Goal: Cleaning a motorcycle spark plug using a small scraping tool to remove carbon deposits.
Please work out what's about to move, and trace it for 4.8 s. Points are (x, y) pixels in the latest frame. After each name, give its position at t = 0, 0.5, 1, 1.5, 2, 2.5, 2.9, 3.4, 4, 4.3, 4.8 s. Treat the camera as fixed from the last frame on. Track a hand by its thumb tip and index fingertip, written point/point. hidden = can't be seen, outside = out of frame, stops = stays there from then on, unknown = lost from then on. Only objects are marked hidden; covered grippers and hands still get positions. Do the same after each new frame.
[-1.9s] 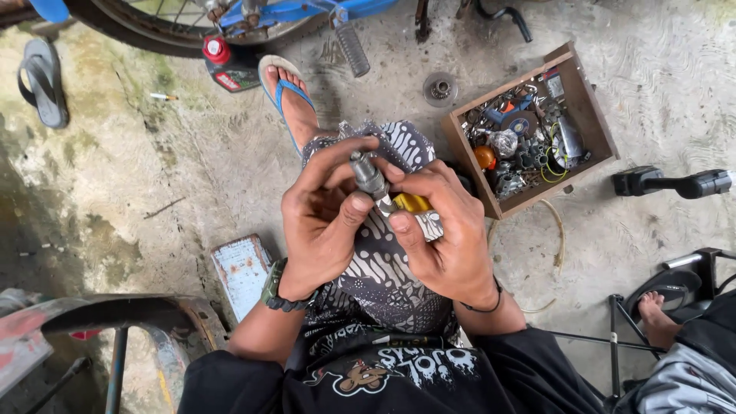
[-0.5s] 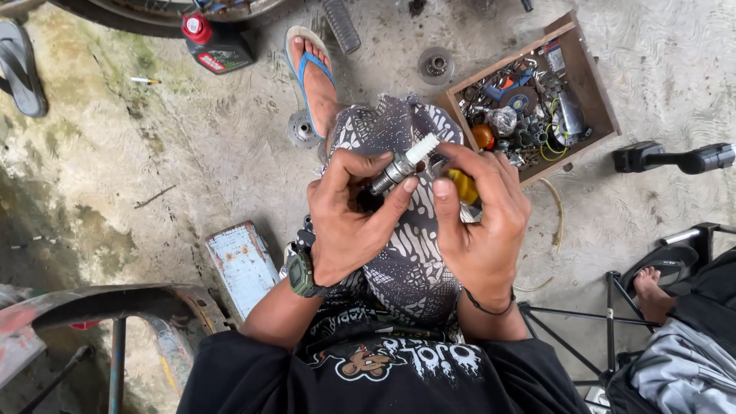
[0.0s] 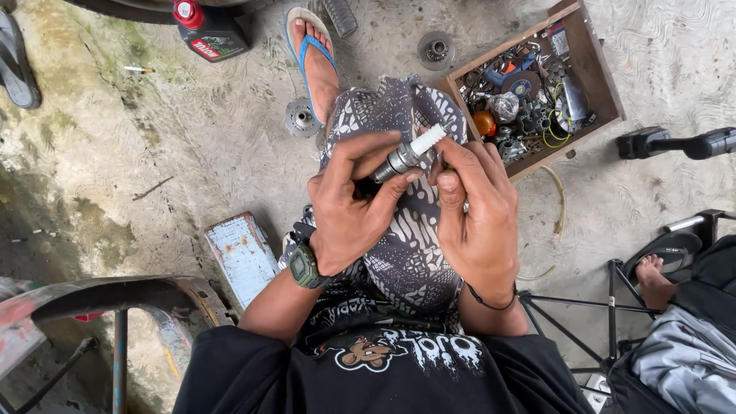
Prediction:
spark plug with white insulator: (407, 156) (402, 241) (384, 314) (379, 346) (374, 354) (396, 357) (392, 361) (387, 358) stops
yellow-handled scraping knife: (455, 225) (449, 272) (447, 376) (431, 392) (421, 390) (438, 393) (445, 390) (411, 377) (431, 395) stops
left hand: (416, 169)/(392, 141) (408, 248)/(388, 235) (385, 329)/(382, 297) (378, 363)/(385, 327) (374, 378)/(377, 330) (391, 385)/(397, 330) (382, 392)/(394, 333) (383, 384)/(388, 333) stops
right hand: (450, 170)/(432, 137) (431, 256)/(445, 234) (426, 380)/(435, 338) (392, 376)/(412, 369) (383, 369)/(396, 366) (403, 371)/(415, 368) (414, 379)/(424, 356) (418, 385)/(419, 347) (405, 379)/(410, 358) (404, 378)/(408, 364) (407, 373)/(409, 361)

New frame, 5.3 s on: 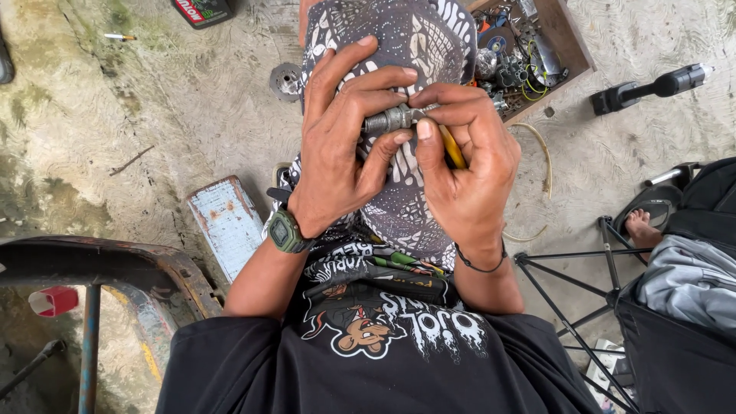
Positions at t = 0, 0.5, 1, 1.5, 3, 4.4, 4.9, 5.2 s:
yellow-handled scraping knife: (453, 149) (451, 152) (452, 147) (451, 148) (450, 149) (451, 150) (490, 135) (472, 141)
right hand: (426, 118)/(429, 127) (422, 121)/(426, 125) (421, 114)/(426, 123) (421, 116)/(427, 123) (421, 118)/(428, 125) (422, 116)/(429, 125) (449, 117)/(447, 115) (433, 133)/(445, 128)

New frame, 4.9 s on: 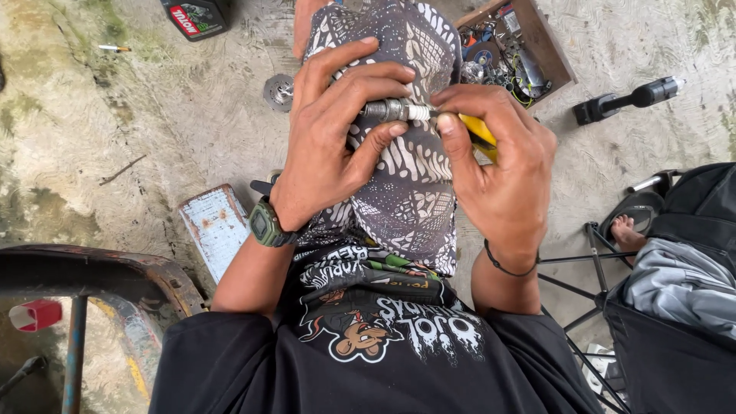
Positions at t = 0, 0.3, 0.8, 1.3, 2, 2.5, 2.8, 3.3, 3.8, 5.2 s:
yellow-handled scraping knife: (481, 131) (464, 137) (452, 146) (454, 142) (457, 136) (452, 146) (449, 144) (446, 143) (440, 140) (470, 140)
left hand: (404, 125)/(404, 95) (405, 130)/(407, 102) (401, 134)/(408, 109) (396, 121)/(409, 106) (400, 121)/(408, 102) (397, 118)/(410, 103) (392, 116)/(406, 103) (395, 116)/(403, 98) (390, 115)/(399, 95) (406, 121)/(388, 105)
right hand: (442, 113)/(439, 113) (427, 130)/(438, 125) (419, 132)/(431, 139) (421, 127)/(431, 135) (423, 120)/(431, 127) (419, 131)/(429, 138) (419, 128)/(427, 133) (415, 126)/(424, 132) (407, 124)/(418, 128) (437, 117)/(437, 112)

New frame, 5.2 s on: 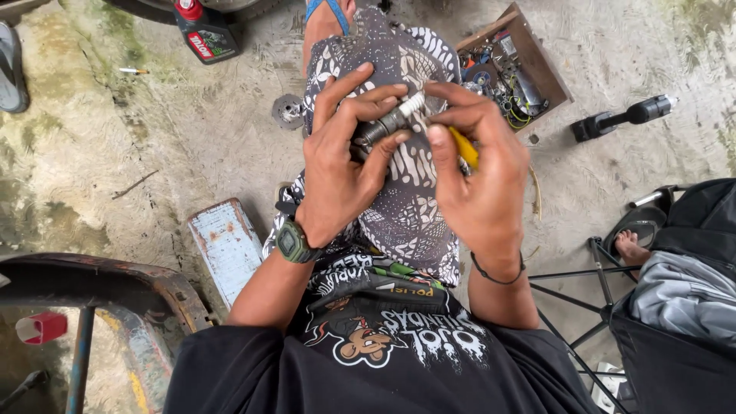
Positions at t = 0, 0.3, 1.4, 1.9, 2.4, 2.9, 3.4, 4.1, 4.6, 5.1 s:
spark plug with white insulator: (394, 118) (396, 122) (407, 121) (416, 119) (438, 124) (434, 115) (432, 111) (434, 106) (431, 105) (427, 100)
yellow-handled scraping knife: (465, 147) (464, 158) (459, 141) (478, 143) (490, 158) (479, 143) (471, 141) (471, 137) (467, 136) (458, 132)
left hand: (406, 131)/(390, 117) (418, 134)/(384, 127) (411, 143)/(408, 96) (419, 130)/(417, 109) (438, 136)/(436, 110) (438, 124)/(436, 94) (436, 122)/(433, 98) (437, 118)/(435, 95) (434, 112)/(435, 89) (430, 108)/(428, 86)
right hand: (434, 126)/(435, 123) (433, 138)/(435, 123) (423, 129)/(423, 108) (436, 146)/(464, 116) (461, 145)/(470, 145) (451, 128)/(460, 127) (442, 128)/(453, 125) (444, 124)/(454, 118) (442, 122)/(454, 119) (436, 115)/(449, 117)

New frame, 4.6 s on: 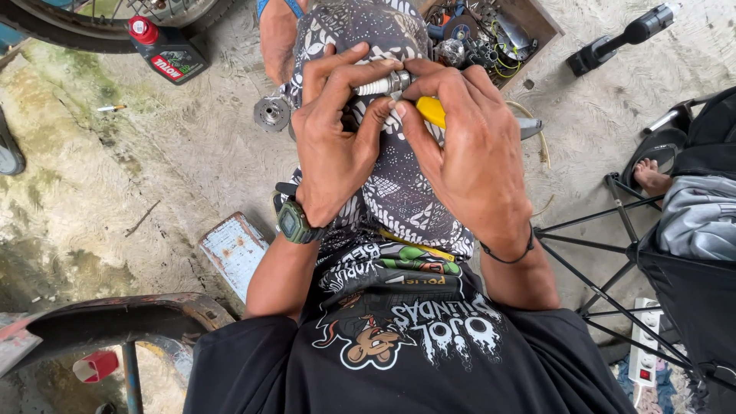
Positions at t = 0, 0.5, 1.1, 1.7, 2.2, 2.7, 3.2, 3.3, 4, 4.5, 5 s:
spark plug with white insulator: (389, 84) (383, 80) (372, 93) (365, 115) (373, 135) (388, 141) (395, 141) (396, 142) (395, 150) stops
yellow-handled scraping knife: (434, 110) (423, 109) (455, 139) (436, 141) (430, 151) (436, 157) (441, 160) (442, 161) (445, 165) stops
left hand: (393, 91)/(389, 66) (388, 88)/(381, 65) (384, 105)/(365, 83) (379, 123)/(361, 112) (386, 141)/(359, 142) (378, 156)/(375, 152) (399, 163)/(383, 152) (401, 163)/(383, 152) (401, 165)/(383, 156) (400, 168)/(384, 158) (400, 170)/(389, 158)
right hand: (403, 101)/(415, 95) (395, 95)/(410, 94) (459, 83)/(454, 86) (418, 129)/(421, 106) (416, 157)/(417, 128) (406, 160)/(426, 149) (409, 158)/(428, 153) (411, 157)/(427, 152) (416, 162)/(424, 153) stops

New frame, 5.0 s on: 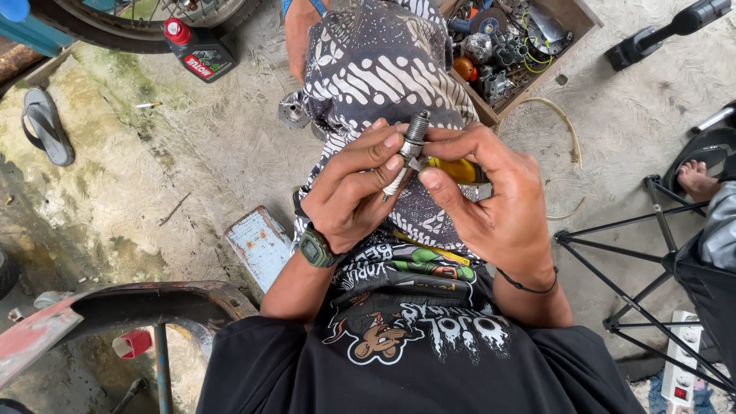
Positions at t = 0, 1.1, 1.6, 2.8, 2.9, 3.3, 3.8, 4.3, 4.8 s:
spark plug with white insulator: (408, 155) (413, 154) (410, 161) (418, 169) (417, 170) (411, 173) (401, 160) (388, 129) (390, 122)
yellow-handled scraping knife: (457, 170) (452, 171) (454, 172) (454, 176) (454, 176) (454, 178) (447, 173) (452, 161) (441, 149)
left hand: (410, 174)/(399, 163) (399, 184)/(404, 167) (402, 183)/(395, 167) (410, 191)/(409, 178) (411, 190)/(407, 178) (421, 193)/(395, 182) (400, 181)/(381, 157) (380, 142)/(380, 114) (385, 131)/(388, 107)
right hand: (425, 173)/(434, 157) (427, 176)/(434, 158) (431, 178)/(435, 161) (434, 180)/(438, 169) (436, 181)/(438, 170) (437, 184)/(437, 172) (428, 181)/(431, 168) (416, 159)/(430, 115) (405, 135)/(414, 123)

